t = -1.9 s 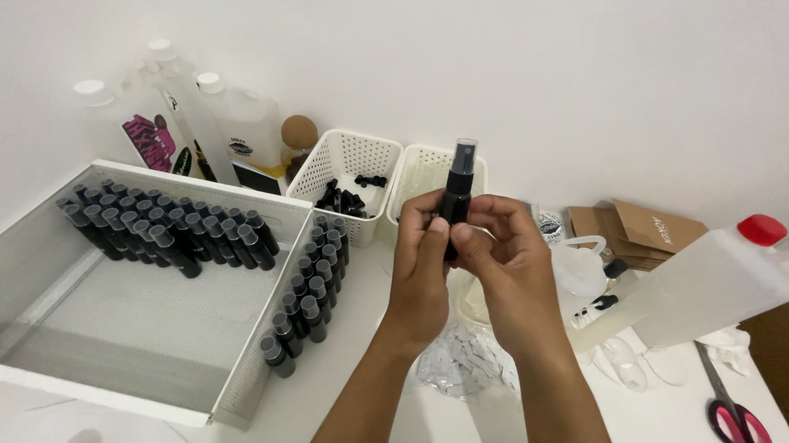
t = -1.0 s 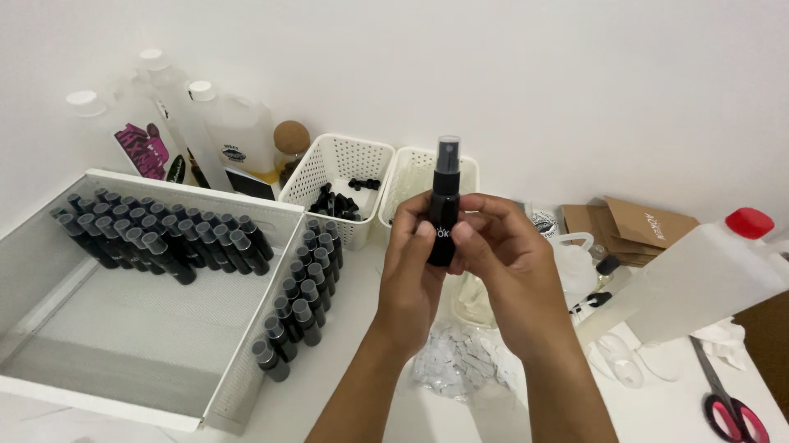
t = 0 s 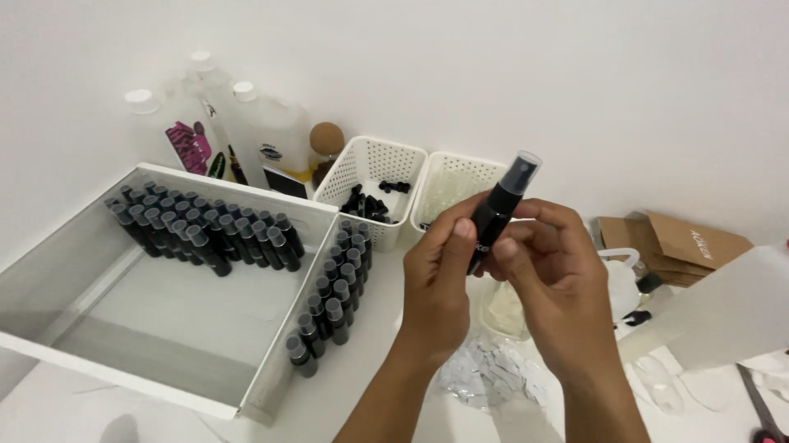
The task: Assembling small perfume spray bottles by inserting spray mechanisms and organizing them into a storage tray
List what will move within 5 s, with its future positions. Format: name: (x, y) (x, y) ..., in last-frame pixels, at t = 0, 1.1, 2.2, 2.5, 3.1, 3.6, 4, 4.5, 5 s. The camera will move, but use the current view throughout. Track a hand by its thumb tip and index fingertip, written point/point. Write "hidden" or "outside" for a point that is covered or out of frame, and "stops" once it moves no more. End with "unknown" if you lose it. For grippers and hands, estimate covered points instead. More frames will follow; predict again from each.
black spray bottle with clear cap: (498, 212) (418, 239) hidden hidden (224, 255) (214, 262) (227, 266) (255, 266) (265, 270)
left hand: (466, 223)/(495, 198) (448, 251)/(428, 205) (210, 252)/(221, 221) (209, 253)/(209, 225) (233, 265)/(228, 237) (217, 278)/(214, 248) (237, 282)/(234, 255) (256, 276)/(265, 258) (268, 274)/(277, 261)
right hand: (501, 242)/(510, 211) (520, 264)/(504, 233) (594, 244)/(589, 227) (667, 293)/(660, 270) (517, 404)/(505, 399) (523, 403)/(497, 384) (512, 390)/(500, 371) (526, 378)/(518, 365) (527, 383)/(515, 368)

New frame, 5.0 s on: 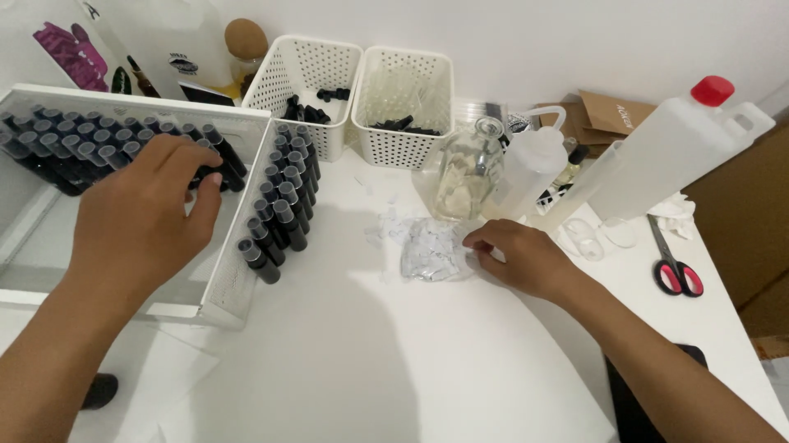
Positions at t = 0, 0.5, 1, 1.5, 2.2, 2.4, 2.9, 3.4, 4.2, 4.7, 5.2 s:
black spray bottle with clear cap: (203, 176) (181, 170) (158, 164) stops
small white label sticker: hidden hidden (449, 175) (411, 98) (422, 89) (420, 79) (425, 78) (430, 83) (432, 83) stops
left hand: (207, 176)/(213, 161) (224, 174)/(231, 160) (407, 191)/(403, 163) (398, 97)/(400, 82) (411, 90)/(407, 85) (414, 87)/(418, 80) (413, 91)/(428, 72) (409, 90)/(432, 72) (414, 90)/(437, 81) (429, 90)/(436, 72) (434, 89)/(442, 79)
right hand: (480, 256)/(469, 246) (472, 262)/(468, 257) (459, 177)/(461, 168) (434, 113)/(433, 94) (435, 90)/(441, 85) (429, 90)/(435, 83) (434, 89)/(433, 79) (438, 89)/(435, 81) (440, 96)/(436, 87) stops

